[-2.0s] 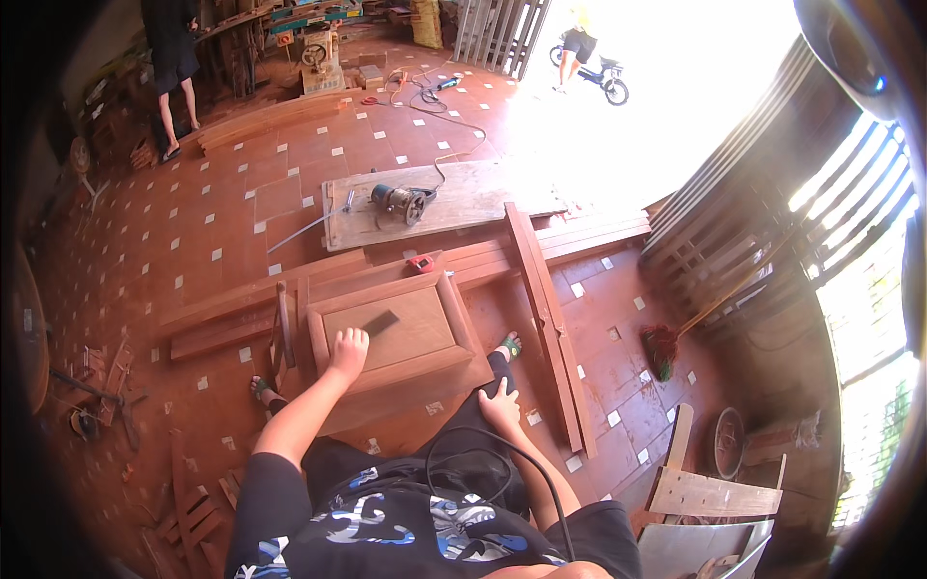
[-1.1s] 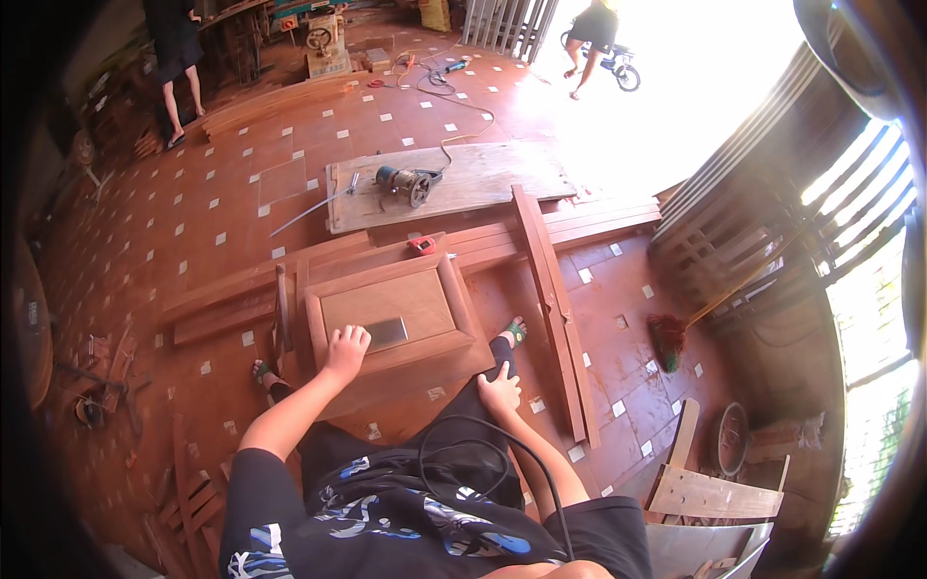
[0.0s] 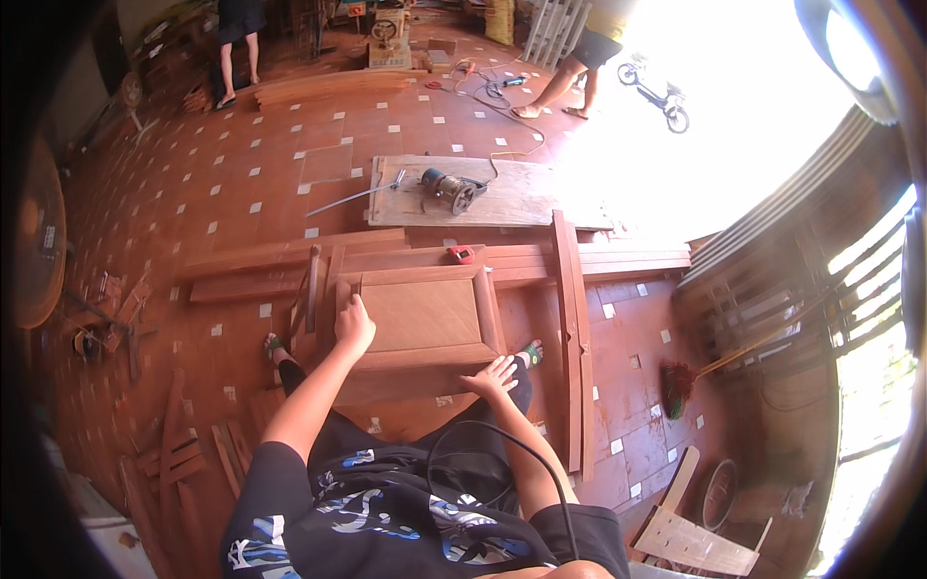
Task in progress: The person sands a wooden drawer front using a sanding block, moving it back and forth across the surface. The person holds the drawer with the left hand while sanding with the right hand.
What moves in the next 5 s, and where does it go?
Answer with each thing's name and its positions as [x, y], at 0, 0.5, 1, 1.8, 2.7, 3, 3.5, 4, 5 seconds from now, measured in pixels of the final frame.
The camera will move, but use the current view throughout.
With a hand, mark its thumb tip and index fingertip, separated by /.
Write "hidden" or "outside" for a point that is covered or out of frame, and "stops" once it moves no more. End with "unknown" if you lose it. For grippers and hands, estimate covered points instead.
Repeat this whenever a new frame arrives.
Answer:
flat gray rectangular sanding block: [358, 294] [380, 296] [374, 290] [426, 305] [425, 352] [409, 305] [427, 344] [416, 318] [422, 338]
left hand: [362, 316]/[357, 299] [387, 324]/[378, 309] [383, 309]/[373, 302] [423, 323]/[421, 310] [405, 354]/[412, 348] [392, 314]/[402, 303] [407, 348]/[419, 342] [398, 332]/[407, 319] [404, 350]/[415, 336]

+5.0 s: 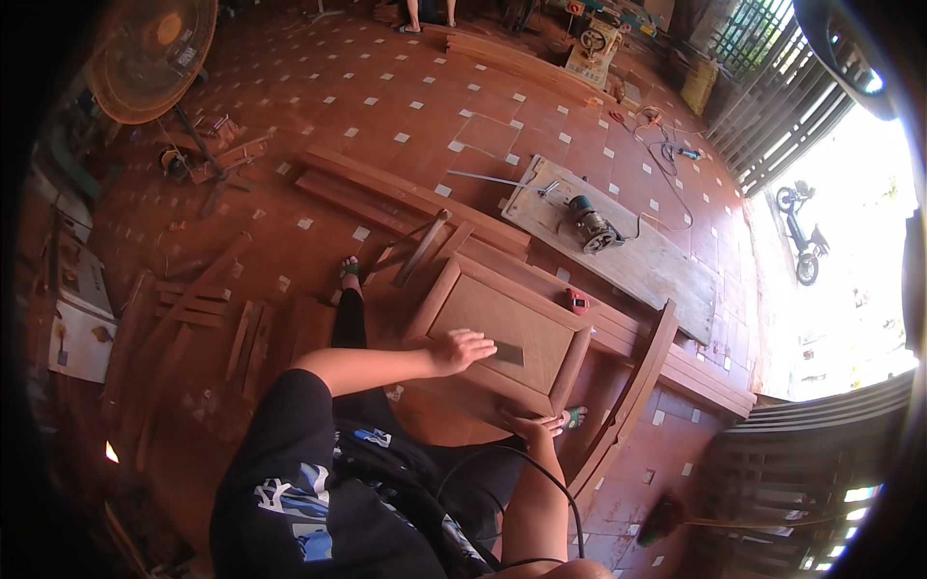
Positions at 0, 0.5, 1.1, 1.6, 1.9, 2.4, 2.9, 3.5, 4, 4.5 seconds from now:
flat gray rectangular sanding block: [501, 352] [516, 328] [495, 367] [496, 358] [497, 296] [519, 334] [499, 316] [500, 309] [516, 320] [452, 297]
left hand: [478, 352]/[496, 346] [488, 330]/[503, 328] [469, 365]/[486, 362] [480, 352]/[487, 347] [491, 303]/[489, 298] [514, 351]/[511, 343] [496, 323]/[488, 313] [496, 324]/[488, 315] [510, 327]/[504, 314] [446, 301]/[435, 302]

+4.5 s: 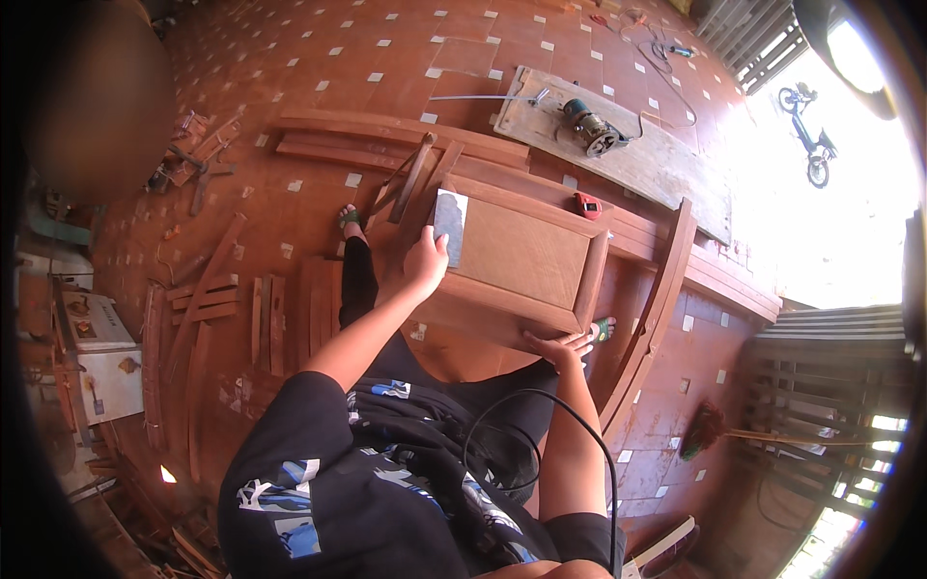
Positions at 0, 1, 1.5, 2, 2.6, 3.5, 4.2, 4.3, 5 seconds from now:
flat gray rectangular sanding block: [449, 229] [568, 270] [445, 236] [504, 247] [561, 279] [421, 229] [469, 241] [490, 245] [554, 266]
left hand: [443, 234]/[433, 237] [562, 275]/[553, 272] [442, 246]/[434, 250] [497, 257]/[487, 256] [547, 286]/[538, 281] [410, 238]/[400, 233] [462, 248]/[450, 250] [482, 251]/[471, 254] [543, 274]/[530, 275]

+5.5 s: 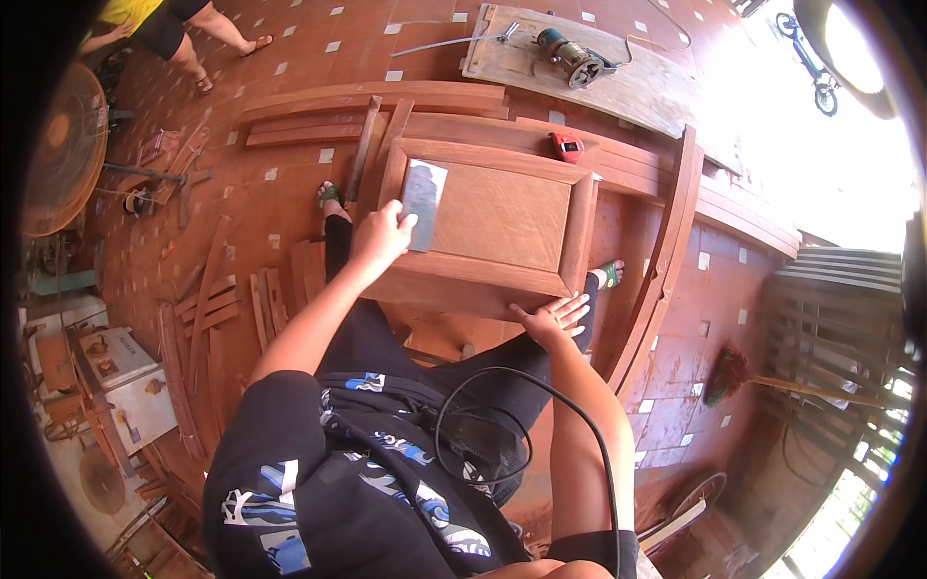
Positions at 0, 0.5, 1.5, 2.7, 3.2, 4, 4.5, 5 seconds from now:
flat gray rectangular sanding block: [422, 206] [398, 207] [540, 218] [456, 200] [544, 215] [398, 202] [452, 198] [541, 219]
left hand: [414, 216]/[403, 219] [391, 214]/[379, 223] [531, 227]/[515, 229] [453, 209]/[440, 220] [535, 224]/[518, 227] [392, 208]/[375, 220] [450, 207]/[435, 215] [532, 226]/[513, 226]

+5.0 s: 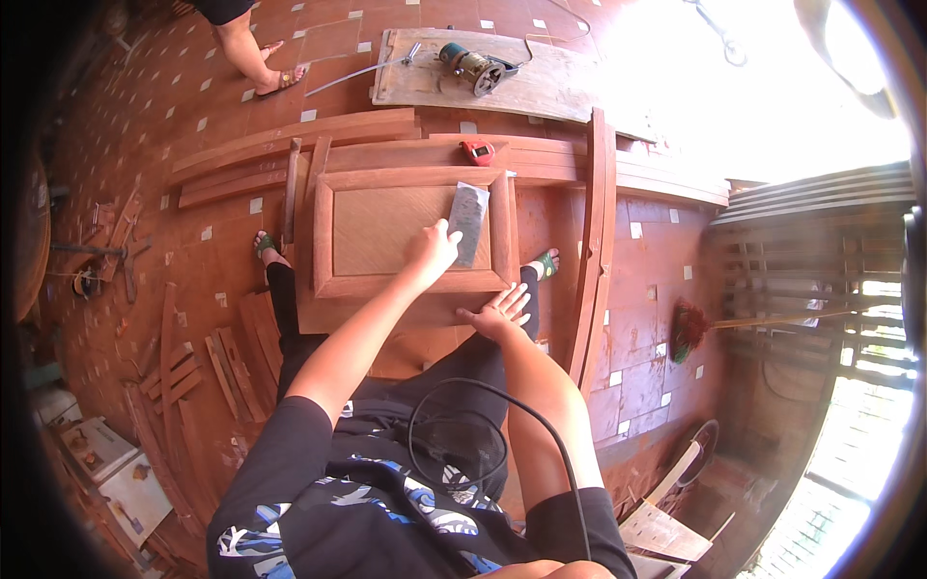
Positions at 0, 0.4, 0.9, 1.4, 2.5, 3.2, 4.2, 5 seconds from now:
flat gray rectangular sanding block: [466, 224] [376, 228] [329, 232] [438, 215] [333, 239] [457, 233] [382, 221] [442, 220]
left hand: [459, 233]/[442, 236] [366, 237]/[352, 245] [325, 241]/[314, 250] [435, 227]/[421, 232] [332, 250]/[322, 265] [450, 245]/[436, 251] [376, 231]/[362, 238] [432, 230]/[416, 231]

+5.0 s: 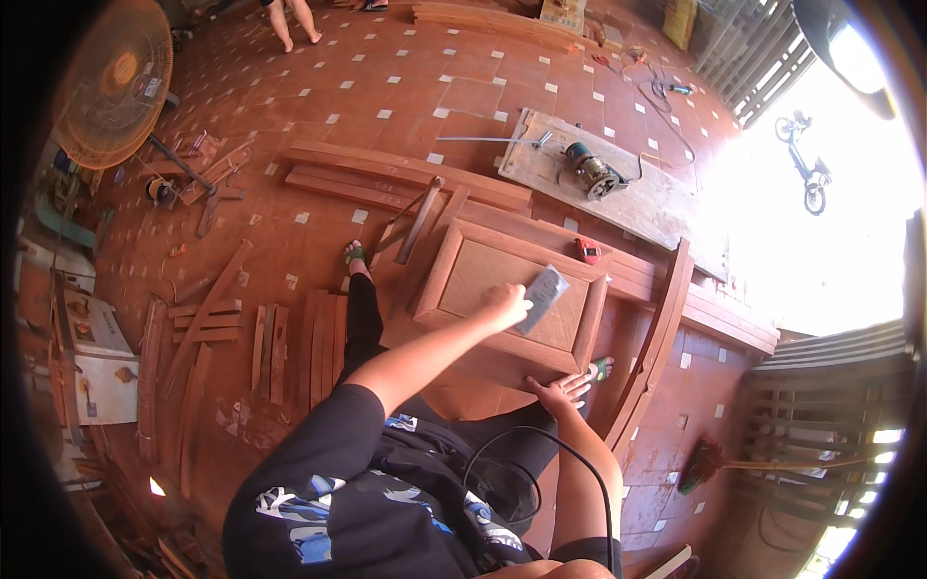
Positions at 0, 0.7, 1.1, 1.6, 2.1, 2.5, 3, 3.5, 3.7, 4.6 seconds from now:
flat gray rectangular sanding block: [540, 298] [489, 266] [503, 300] [538, 321] [546, 296] [486, 287] [560, 298] [497, 293] [532, 282] [556, 310]
left hand: [529, 303]/[515, 300] [475, 273]/[475, 273] [479, 300]/[482, 297] [478, 319]/[465, 263] [473, 341]/[461, 265] [471, 337]/[459, 264] [474, 341]/[462, 266] stops

